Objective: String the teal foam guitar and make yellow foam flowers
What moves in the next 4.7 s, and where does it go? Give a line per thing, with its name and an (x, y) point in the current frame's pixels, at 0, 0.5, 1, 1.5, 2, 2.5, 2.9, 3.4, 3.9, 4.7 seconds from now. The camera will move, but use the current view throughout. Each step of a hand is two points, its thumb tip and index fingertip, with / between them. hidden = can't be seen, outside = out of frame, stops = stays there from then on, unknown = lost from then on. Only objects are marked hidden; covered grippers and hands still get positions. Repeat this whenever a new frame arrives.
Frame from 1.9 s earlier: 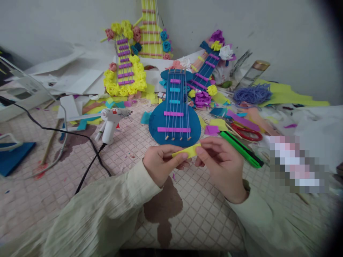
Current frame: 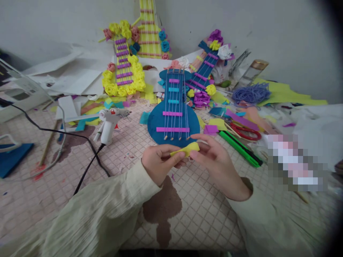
left hand: (186, 154)/(187, 153) (190, 158)/(187, 157) (187, 154)/(182, 160) (185, 153)/(182, 155) (186, 153)/(186, 154) (183, 152)/(186, 156) (183, 151)/(185, 155) (184, 151)/(186, 154) (187, 156)/(184, 159) (189, 156)/(182, 159)
right hand: (191, 152)/(193, 139) (190, 153)/(192, 142) (193, 151)/(197, 139) (193, 150)/(196, 138) (191, 152)/(192, 139) (196, 145)/(193, 146) (193, 147)/(191, 156) (189, 153)/(185, 154) (187, 154)/(185, 156) (189, 153)/(186, 152)

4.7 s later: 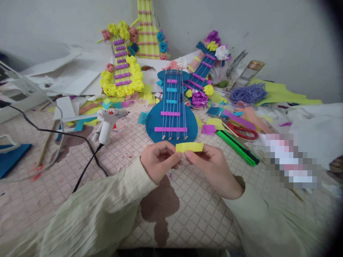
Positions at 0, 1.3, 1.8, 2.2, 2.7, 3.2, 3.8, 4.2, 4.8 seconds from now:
yellow foam strip: (189, 147) (184, 145) (185, 145) (188, 143) (185, 153) (186, 160) (189, 161) (190, 159) (182, 157)
left hand: (186, 155)/(179, 158) (182, 153)/(176, 157) (183, 154)/(178, 159) (182, 152)/(177, 158) (180, 143)/(184, 160) (190, 155)/(192, 165) (190, 155)/(192, 162) (185, 157)/(186, 157) (183, 153)/(184, 156)
right hand: (186, 152)/(183, 151) (193, 147)/(191, 149) (196, 144)/(194, 146) (201, 141)/(200, 144) (201, 146)/(199, 150) (196, 150)/(192, 151) (195, 148)/(193, 148) (192, 148)/(191, 149) (189, 152)/(187, 152)

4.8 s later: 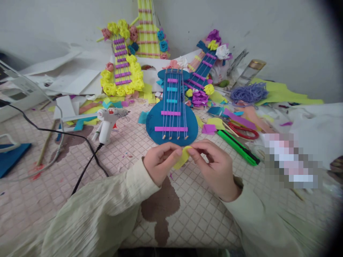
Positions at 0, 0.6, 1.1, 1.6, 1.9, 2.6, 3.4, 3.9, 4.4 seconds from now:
yellow foam strip: (183, 157) (181, 150) (184, 153) (180, 156) (183, 159) (181, 163) (181, 166) stops
left hand: (184, 153)/(185, 156) (183, 155)/(181, 155) (187, 157)/(182, 152) (185, 158)/(181, 153) (188, 159)/(185, 156) (183, 155)/(185, 159) (186, 159)/(184, 162) (187, 160)/(183, 165) (185, 162)/(182, 164)

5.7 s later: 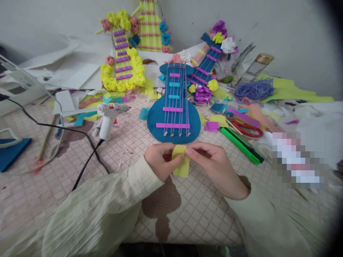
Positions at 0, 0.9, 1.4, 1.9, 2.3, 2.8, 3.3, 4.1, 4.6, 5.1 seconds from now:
left hand: (186, 156)/(183, 160) (184, 155)/(178, 160) (188, 156)/(182, 155) (185, 152)/(182, 150) (187, 153)/(184, 151) (188, 156)/(184, 151) (188, 154)/(185, 158) (188, 154)/(186, 159) (187, 154)/(185, 160) (185, 154)/(182, 158)
right hand: (187, 149)/(184, 151) (187, 151)/(186, 157) stops

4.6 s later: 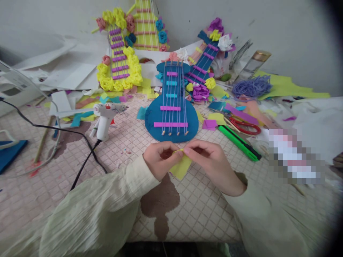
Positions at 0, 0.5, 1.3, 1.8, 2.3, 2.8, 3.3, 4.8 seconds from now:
yellow foam strip: (181, 165) (181, 165) (181, 165) (181, 165) (181, 163) (184, 157) (181, 150) (184, 158)
right hand: (184, 149)/(184, 153) (184, 151)/(184, 155) (185, 149)/(185, 153) (184, 151)/(183, 154) (185, 149)/(184, 152) (190, 145)/(187, 149) (189, 147)/(186, 147) (190, 148)/(191, 147)

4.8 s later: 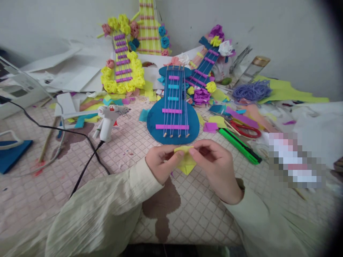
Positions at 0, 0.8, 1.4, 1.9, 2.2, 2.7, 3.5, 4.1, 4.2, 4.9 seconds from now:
left hand: (184, 151)/(188, 156) (187, 156)/(186, 159) (187, 157)/(184, 164) (186, 158)/(182, 164) (185, 156)/(182, 161) (183, 154)/(181, 160) (187, 158)/(184, 164) (187, 157)/(182, 163) (186, 155)/(180, 162) (184, 153)/(186, 153)
right hand: (191, 150)/(192, 149) (189, 153)/(186, 151) (186, 151)/(185, 152) (188, 150)/(185, 152) (187, 151)/(185, 154) (186, 152)/(184, 155) (186, 152)/(184, 156) (187, 152)/(186, 157) stops

